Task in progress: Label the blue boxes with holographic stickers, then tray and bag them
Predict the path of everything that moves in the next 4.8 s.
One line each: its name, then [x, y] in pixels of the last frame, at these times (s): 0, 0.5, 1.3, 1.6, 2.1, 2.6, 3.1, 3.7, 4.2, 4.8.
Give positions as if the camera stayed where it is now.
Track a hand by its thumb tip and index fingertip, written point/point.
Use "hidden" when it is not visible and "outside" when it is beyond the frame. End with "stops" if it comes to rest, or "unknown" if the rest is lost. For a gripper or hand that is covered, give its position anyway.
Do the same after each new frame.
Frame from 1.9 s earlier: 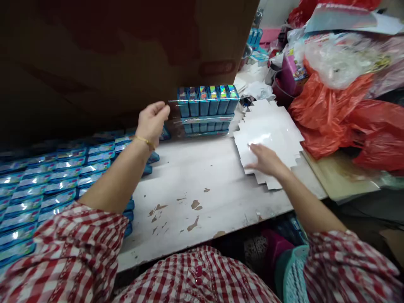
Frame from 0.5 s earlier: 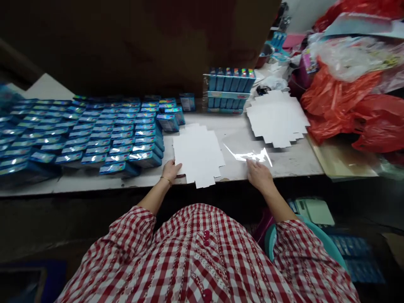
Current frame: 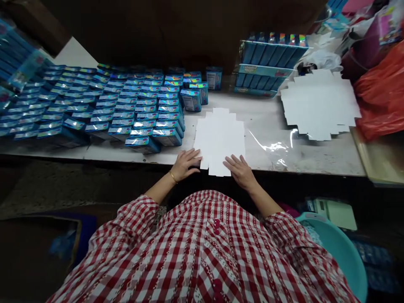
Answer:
white cardboard tray blank: [220, 141] [219, 143] [218, 141] [215, 137] [216, 135] [216, 133] [217, 136] [212, 146] [213, 167] [214, 167]
left hand: [200, 169]/[202, 160] [207, 161]/[205, 166] [210, 160]/[207, 164] [213, 161]/[211, 163] [214, 158]/[214, 161] [211, 155]/[215, 153] [214, 165]/[215, 164] [200, 131]/[191, 120] [203, 141]/[206, 138] [210, 142]/[209, 146]
right hand: [232, 169]/[223, 162] [227, 174]/[219, 167] [226, 161]/[225, 164] [217, 166]/[216, 164] [224, 161]/[218, 153] [223, 159]/[219, 152] [220, 163]/[218, 154] [208, 161]/[205, 148] [214, 153]/[206, 150] [222, 142]/[215, 142]

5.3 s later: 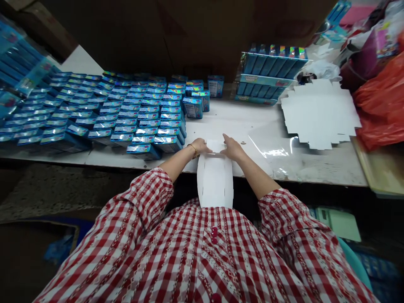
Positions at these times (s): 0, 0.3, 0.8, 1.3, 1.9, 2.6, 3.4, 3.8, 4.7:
white cardboard tray blank: [215, 176] [215, 175] [217, 180] [218, 156] [219, 153] [218, 158] [212, 148] [209, 150] [209, 150]
left hand: [211, 153]/[207, 149] [210, 152]/[209, 150] [211, 152]/[212, 154] [216, 180]/[219, 166] [214, 165]/[208, 163] [209, 149]/[211, 141] [200, 150]/[203, 143] [190, 121]/[187, 104] [190, 85]/[187, 90]
right hand: [222, 152]/[222, 135] [221, 152]/[222, 144] [219, 158]/[216, 155] [240, 151]/[240, 147] [222, 167]/[225, 164] [228, 153]/[225, 149] [224, 136]/[220, 128] [191, 112]/[193, 79] [208, 87]/[210, 80]

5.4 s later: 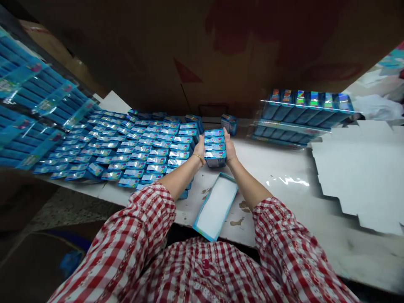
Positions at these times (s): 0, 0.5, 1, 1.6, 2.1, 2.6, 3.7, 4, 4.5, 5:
white cardboard tray blank: [217, 207] [217, 207] [217, 207] [217, 207] [212, 223] [213, 220] [202, 232] [197, 240] [188, 241] [188, 241]
bunch of four blue boxes: [215, 146] [230, 194] [218, 189] [218, 197] [219, 191] [217, 187] [217, 179] stops
blue box with holographic sticker: [229, 125] [229, 125] [229, 125] [229, 125] [229, 125] [229, 125] [210, 211] [211, 209] [214, 207] [214, 207]
blue box with holographic sticker: [143, 200] [143, 200] [143, 200] [143, 200] [143, 200] [143, 200] [143, 200] [143, 200] [143, 200] [131, 238]
left hand: [202, 132]/[212, 135] [224, 174]/[229, 168] [216, 169]/[222, 168] [208, 173]/[212, 166] [206, 212]/[207, 194] [212, 207]/[208, 183] [205, 213]/[207, 198] [205, 213]/[206, 196] unknown
right hand: [227, 134]/[222, 125] [253, 200]/[257, 179] [238, 192]/[242, 171] [217, 196]/[228, 174] [218, 200]/[215, 182] [215, 193]/[219, 170] [220, 223]/[212, 208] [214, 215]/[209, 201] [155, 222]/[149, 197] [135, 248]/[121, 239]

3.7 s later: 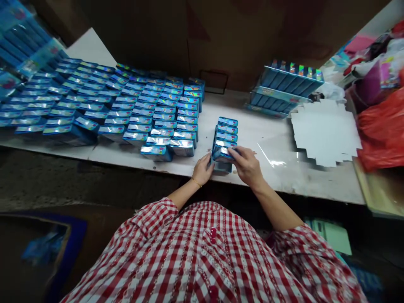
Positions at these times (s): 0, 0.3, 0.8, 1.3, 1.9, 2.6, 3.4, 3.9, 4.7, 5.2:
clear plastic bag: [278, 160] [278, 160] [278, 160] [278, 160] [278, 160] [278, 160] [279, 166] [263, 173] [224, 151] [229, 130]
blue box with holographic sticker: [156, 152] [156, 152] [156, 152] [155, 177] [220, 163] [223, 161] stops
right hand: [233, 161]/[227, 150] [225, 160]/[220, 149] [177, 162]/[172, 139] [162, 181]/[146, 176] [227, 171]/[216, 161] [224, 171]/[214, 164] [282, 192]/[277, 183] [278, 183]/[274, 179] [239, 158]/[242, 165] [257, 146]/[256, 148]

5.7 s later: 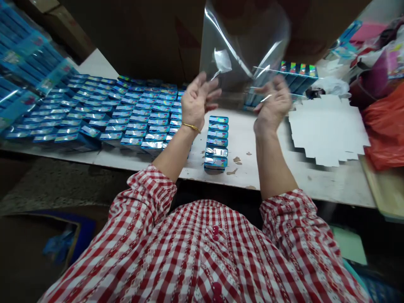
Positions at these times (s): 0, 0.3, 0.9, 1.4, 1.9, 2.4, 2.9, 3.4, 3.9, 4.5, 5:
clear plastic bag: [241, 55] [221, 96] [221, 126] [230, 134] [226, 139] [232, 128] [227, 131] [228, 135] [219, 158] [218, 155] [218, 151]
bunch of four blue boxes: [218, 132] [218, 132] [218, 132] [218, 132] [218, 132] [218, 132] [218, 132] [218, 132] [218, 132] [221, 143] [221, 138]
blue box with holographic sticker: [217, 152] [217, 152] [217, 152] [217, 152] [217, 152] [217, 152] [217, 152] [217, 152] [217, 152] [217, 162] [217, 158]
blue box with holographic sticker: [215, 163] [215, 163] [215, 163] [215, 163] [215, 163] [215, 163] [215, 163] [215, 163] [215, 163] [215, 172] [216, 168]
left hand: [204, 84]/[201, 72] [203, 108]/[203, 107] [208, 137]/[210, 137] [211, 149]/[208, 139] [216, 139]/[216, 140] [213, 147]/[213, 149] [210, 152]/[209, 154] [207, 156]/[205, 159] [204, 177]/[201, 180] [200, 177]/[199, 184] [202, 174]/[199, 177]
right hand: [268, 85]/[260, 82] [237, 107]/[238, 109] [236, 139]/[233, 140] [238, 156]/[242, 148] [241, 146]/[236, 147] [238, 154]/[234, 151] [235, 159]/[233, 163] [233, 163]/[233, 167] [232, 180]/[232, 184] [231, 181]/[229, 187] [213, 181]/[209, 180]

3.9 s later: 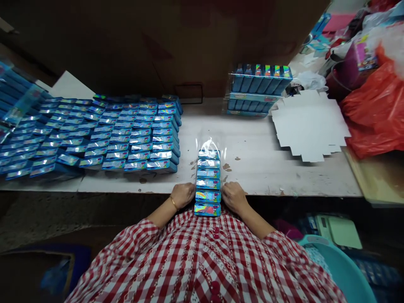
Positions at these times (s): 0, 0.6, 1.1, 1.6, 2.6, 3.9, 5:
white cardboard tray blank: [208, 190] [206, 176] [205, 171] [201, 175] [225, 155] [266, 71] [266, 71]
clear plastic bag: [209, 166] [207, 162] [207, 158] [205, 159] [223, 144] [267, 58] [267, 58]
bunch of four blue boxes: [208, 169] [207, 153] [207, 147] [204, 148] [234, 140] [279, 52] [279, 52]
blue box with holographic sticker: [208, 197] [205, 173] [205, 169] [200, 172] [210, 147] [272, 40] hidden
blue box with holographic sticker: [207, 210] [203, 185] [204, 180] [199, 185] [199, 151] [260, 40] hidden
white cardboard tray blank: [310, 125] [310, 125] [310, 125] [310, 125] [310, 125] [313, 127] [222, 171]
left hand: [195, 188]/[193, 192] [190, 190]/[190, 196] [193, 186]/[191, 188] [189, 191]/[192, 195] [194, 133]/[190, 134] [234, 140]/[232, 136] [205, 191]/[208, 188]
right hand: [223, 188]/[224, 192] [222, 190]/[221, 196] [203, 193]/[200, 192] [206, 182]/[205, 184] [257, 123]/[262, 130] [287, 149]/[283, 142] [228, 203]/[218, 192]

